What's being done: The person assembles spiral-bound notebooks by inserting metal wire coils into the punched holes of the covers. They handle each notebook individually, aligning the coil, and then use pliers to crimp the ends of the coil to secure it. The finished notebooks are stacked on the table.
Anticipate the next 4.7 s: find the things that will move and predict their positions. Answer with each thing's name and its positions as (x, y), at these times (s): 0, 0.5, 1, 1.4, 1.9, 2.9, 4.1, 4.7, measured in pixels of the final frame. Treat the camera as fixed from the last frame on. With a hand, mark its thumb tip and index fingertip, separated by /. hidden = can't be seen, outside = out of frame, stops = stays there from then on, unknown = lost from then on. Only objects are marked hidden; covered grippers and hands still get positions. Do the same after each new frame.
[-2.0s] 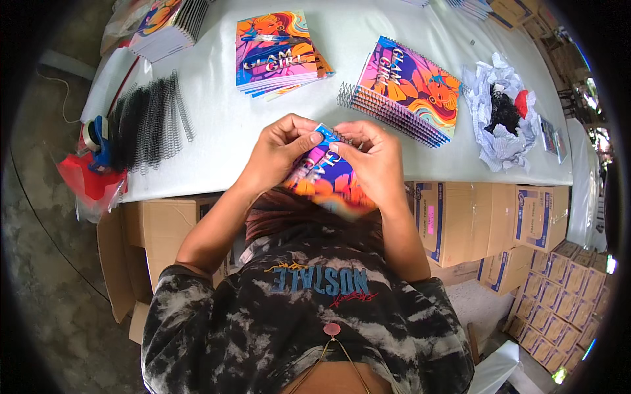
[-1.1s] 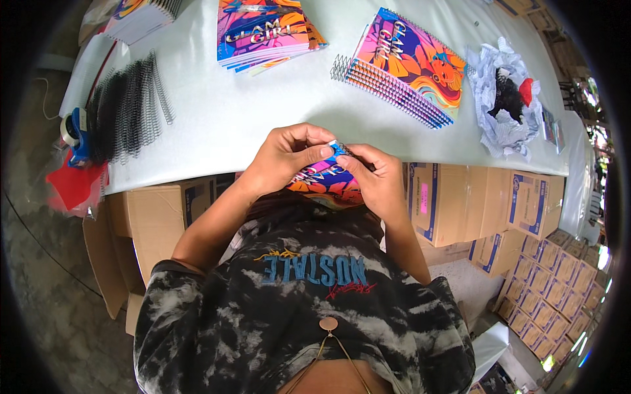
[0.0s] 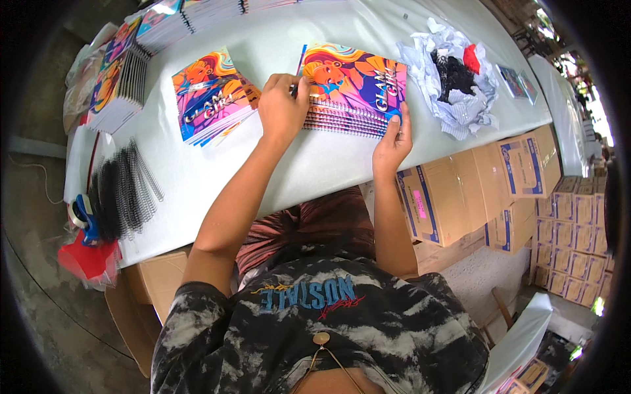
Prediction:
colorful Glam Girl notebook: (211, 93) (209, 93) (192, 80) (245, 184) (262, 162) (264, 148) (262, 161) (257, 172)
black spiral wire coil: hidden hidden hidden hidden hidden (188, 143) (181, 155) (164, 149)
left hand: (308, 83)/(299, 83) (252, 100)/(245, 83) (167, 102)/(172, 88) (232, 197)/(221, 174) (168, 161)/(161, 153) (186, 147)/(191, 151) (190, 159)/(188, 140) (242, 204)/(198, 154)
right hand: (395, 115)/(403, 104) (400, 122)/(413, 111) (371, 129)/(403, 111) (277, 197)/(263, 178) (298, 168)/(290, 150) (304, 150)/(295, 132) (299, 163)/(283, 149) (293, 176)/(278, 164)

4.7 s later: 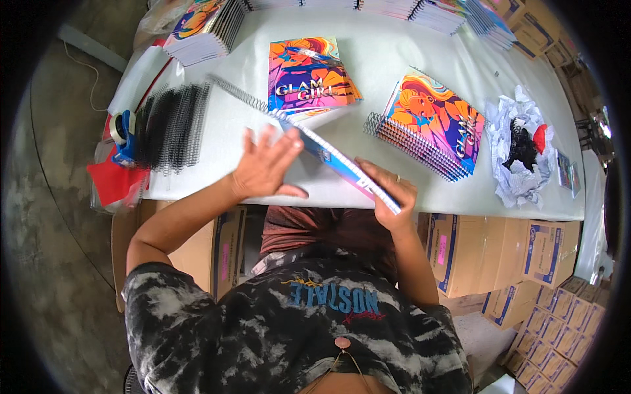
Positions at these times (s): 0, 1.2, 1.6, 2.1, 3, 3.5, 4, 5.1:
colorful Glam Girl notebook: (335, 163) (325, 180) (322, 181) (315, 176) (314, 185) (328, 144) (342, 204) (362, 206)
black spiral wire coil: (251, 101) (244, 113) (276, 146) (293, 156) (301, 169) (327, 133) (383, 175) (401, 198)
left hand: (305, 187)/(287, 121) (310, 222)/(297, 166) (308, 234)/(294, 166) (326, 213)/(296, 127) (350, 221)/(335, 152) (363, 243)/(362, 183) (338, 161)/(344, 155) (356, 175)/(357, 165)
right hand: (367, 181)/(361, 164) (344, 195)/(342, 178) (342, 194)/(339, 175) (338, 190)/(334, 172) (332, 189)/(327, 167) (343, 189)/(357, 151) (359, 160)/(355, 153) (377, 191)/(387, 183)

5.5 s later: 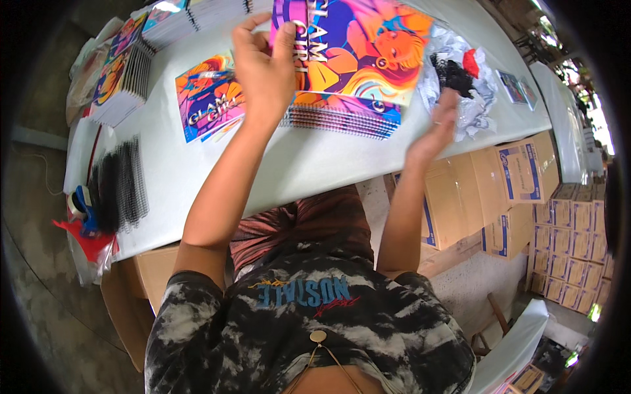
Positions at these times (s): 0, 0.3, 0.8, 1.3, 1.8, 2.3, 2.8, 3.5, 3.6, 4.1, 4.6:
colorful Glam Girl notebook: (347, 47) (345, 76) (341, 79) stops
colorful Glam Girl notebook: (210, 97) (210, 97) (208, 97) (199, 106) (228, 138) (246, 162) (251, 149) (250, 145) (250, 145) (250, 149) (246, 157)
black spiral wire coil: (343, 88) (353, 47) stops
black spiral wire coil: hidden hidden hidden hidden hidden (132, 162) (132, 166) (177, 143) (176, 140) (169, 142) (166, 150)
left hand: (296, 33)/(276, 28) (294, 77)/(288, 80) (241, 101)/(234, 85) (174, 129)/(179, 118) (185, 160)/(158, 134) (144, 164)/(137, 162) (137, 158)/(132, 163) (174, 138)/(184, 157) (172, 133)/(182, 155) (178, 141)/(179, 125) (179, 149)/(177, 130)
right hand: (448, 109)/(449, 93) (390, 101)/(394, 94) (385, 105)/(397, 103) (276, 149)/(274, 116) (274, 135)/(271, 123) (281, 160)/(271, 142) (286, 148)/(279, 132) (287, 144)/(278, 128) (285, 145)/(275, 130) (284, 151)/(275, 136) (280, 158)/(270, 145)

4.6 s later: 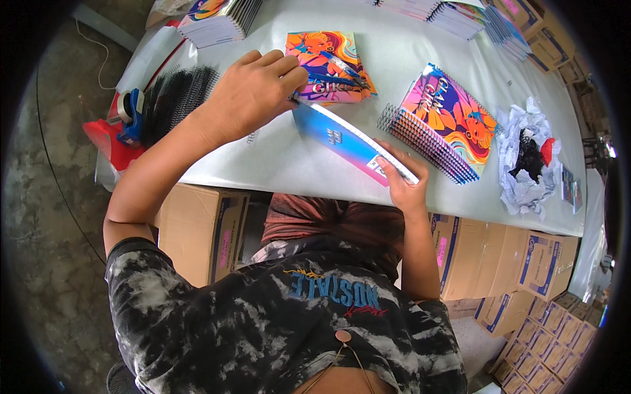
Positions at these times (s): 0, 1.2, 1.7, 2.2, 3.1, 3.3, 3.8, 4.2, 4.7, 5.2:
colorful Glam Girl notebook: (348, 141) (330, 168) (332, 166) (331, 161) (322, 160) (323, 162) (321, 135) (362, 199) (354, 183) (480, 95)
black spiral wire coil: (281, 93) (267, 116) (262, 118) (274, 107) (294, 123) (301, 133) (326, 123) (394, 164) (389, 171) (458, 125)
left hand: (290, 99)/(299, 80) (303, 171)/(265, 94) (315, 204)/(305, 145) (324, 207)/(317, 141) (348, 203)/(343, 131) (348, 194)/(345, 117) (361, 228)/(367, 156) (341, 157)/(345, 143) (348, 144)/(351, 137) (435, 79)/(422, 60)
right hand: (381, 159)/(377, 143) (356, 182)/(354, 165) (354, 179)/(353, 162) (357, 177)/(353, 158) (350, 179)/(348, 155) (351, 177)/(347, 153) (344, 174)/(350, 148) (368, 173)/(368, 130) (357, 159)/(370, 152) (492, 157)/(508, 167)

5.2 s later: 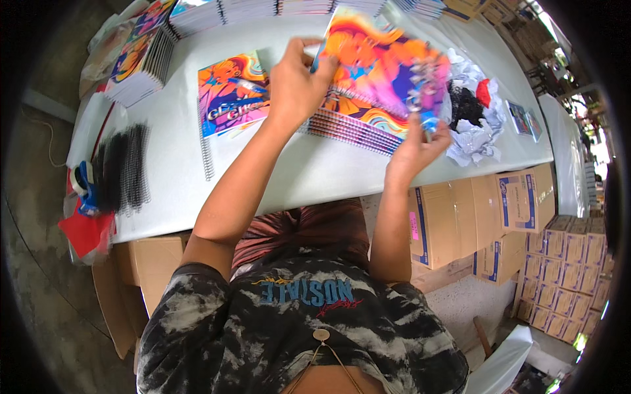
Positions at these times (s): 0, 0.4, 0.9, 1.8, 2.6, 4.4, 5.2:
colorful Glam Girl notebook: (383, 64) (367, 96) stops
colorful Glam Girl notebook: (235, 93) (235, 93) (225, 89) (283, 156) (285, 143) (276, 157) (272, 165)
black spiral wire coil: (367, 101) (355, 121) (348, 119) stops
black spiral wire coil: (203, 141) (203, 141) (203, 141) (203, 141) (201, 137) (194, 135) (165, 143)
left hand: (330, 67)/(315, 53) (316, 93)/(314, 88) (224, 128)/(225, 116) (245, 167)/(246, 153) (188, 126)/(201, 135) (209, 135)/(212, 118) (238, 154)/(215, 103)
right hand: (415, 118)/(437, 122) (392, 129)/(412, 124) (383, 155)/(410, 143) (313, 161)/(312, 147) (318, 147)/(313, 127) (311, 162)/(302, 146) (306, 169)/(294, 155)

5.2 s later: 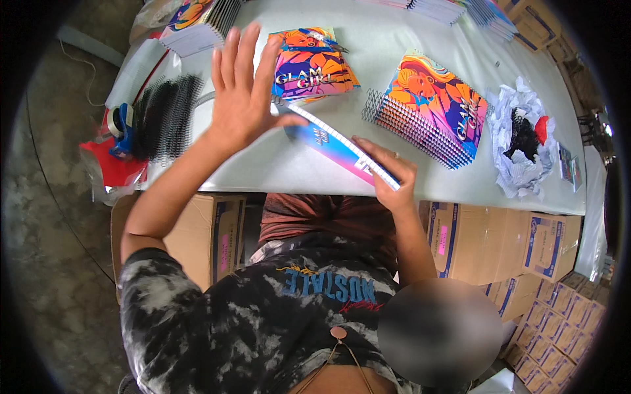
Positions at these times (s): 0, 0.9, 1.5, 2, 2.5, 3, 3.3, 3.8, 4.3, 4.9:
colorful Glam Girl notebook: (335, 146) (309, 173) (307, 172) (325, 153) (335, 151) (324, 143) (321, 154) (313, 158) (319, 131) (313, 160)
black spiral wire coil: (232, 96) (219, 128) (232, 128) (249, 107) (260, 99) (263, 93) (256, 104) (275, 125) (306, 111) (286, 142)
left hand: (303, 126)/(292, 68) (278, 160)/(217, 98) (292, 170)/(240, 83) (306, 142)/(298, 124) (308, 131)/(314, 116) (318, 191)/(322, 131) (316, 200)/(307, 120) (325, 190)/(304, 117) (334, 223)/(353, 171) (346, 106)/(346, 72)
right hand: (369, 159)/(361, 142) (331, 181)/(327, 162) (330, 178)/(325, 159) (346, 165)/(342, 147) (355, 154)/(353, 134) (359, 159)/(354, 139) (348, 166)/(337, 148) (338, 173)/(328, 155) (336, 164)/(336, 136) (321, 172)/(312, 152)

